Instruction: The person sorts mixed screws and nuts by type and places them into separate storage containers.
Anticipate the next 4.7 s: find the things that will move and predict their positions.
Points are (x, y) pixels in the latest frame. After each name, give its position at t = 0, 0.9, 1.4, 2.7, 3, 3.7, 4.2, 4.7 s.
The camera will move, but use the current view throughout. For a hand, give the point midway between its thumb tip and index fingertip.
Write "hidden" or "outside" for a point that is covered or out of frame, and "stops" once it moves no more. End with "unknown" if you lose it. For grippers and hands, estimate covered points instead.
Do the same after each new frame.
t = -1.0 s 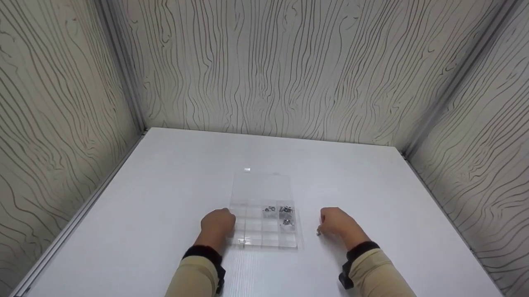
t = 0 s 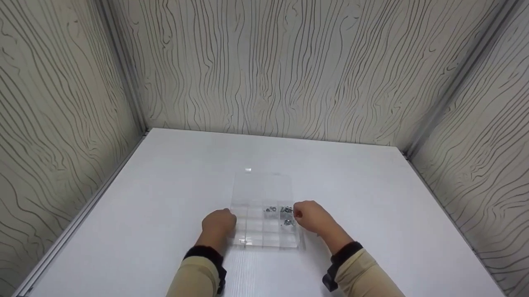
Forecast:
small metal nut: hidden hidden (319, 230) (316, 227) (304, 218) (294, 216) hidden hidden
right hand: (302, 225) (322, 234) (326, 236) (324, 233) (310, 225) (302, 225) (319, 232) (327, 240)

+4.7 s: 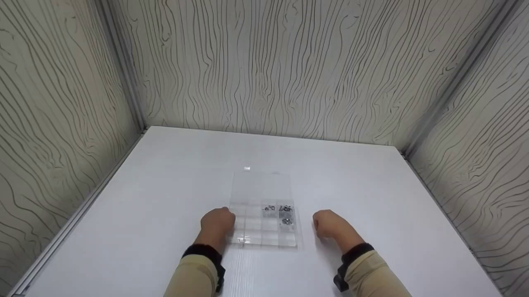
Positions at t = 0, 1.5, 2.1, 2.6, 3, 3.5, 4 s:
small metal nut: hidden hidden hidden (321, 233) (319, 232) (308, 222) (297, 212)
right hand: (326, 239) (304, 223) (303, 224) (317, 231) (329, 238) (328, 237) (307, 221)

